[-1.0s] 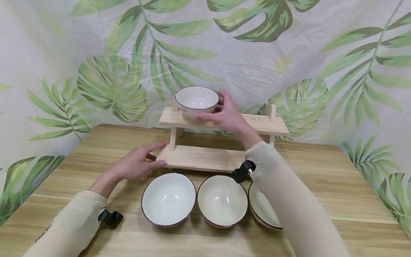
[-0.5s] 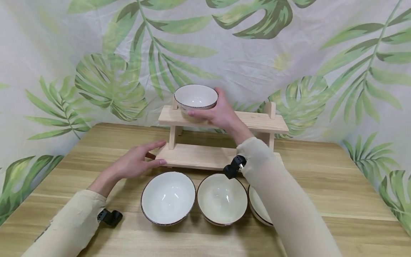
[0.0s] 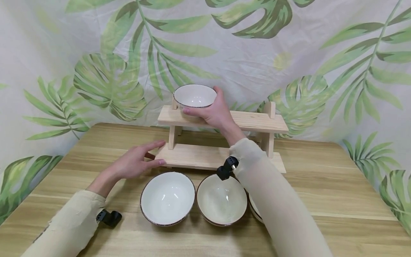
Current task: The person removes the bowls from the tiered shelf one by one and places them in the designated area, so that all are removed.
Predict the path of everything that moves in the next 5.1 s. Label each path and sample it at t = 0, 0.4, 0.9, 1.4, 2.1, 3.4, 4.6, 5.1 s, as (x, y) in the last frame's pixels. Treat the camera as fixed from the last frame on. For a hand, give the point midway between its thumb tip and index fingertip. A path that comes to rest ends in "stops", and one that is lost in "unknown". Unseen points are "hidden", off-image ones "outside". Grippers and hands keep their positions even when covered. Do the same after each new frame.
white patterned bowl with dark rim: (195, 100) (197, 101) (202, 102) (209, 104) (225, 108) (275, 134) (319, 180) (321, 195)
right hand: (193, 98) (193, 98) (199, 98) (206, 100) (223, 104) (272, 132) (316, 180) (318, 192)

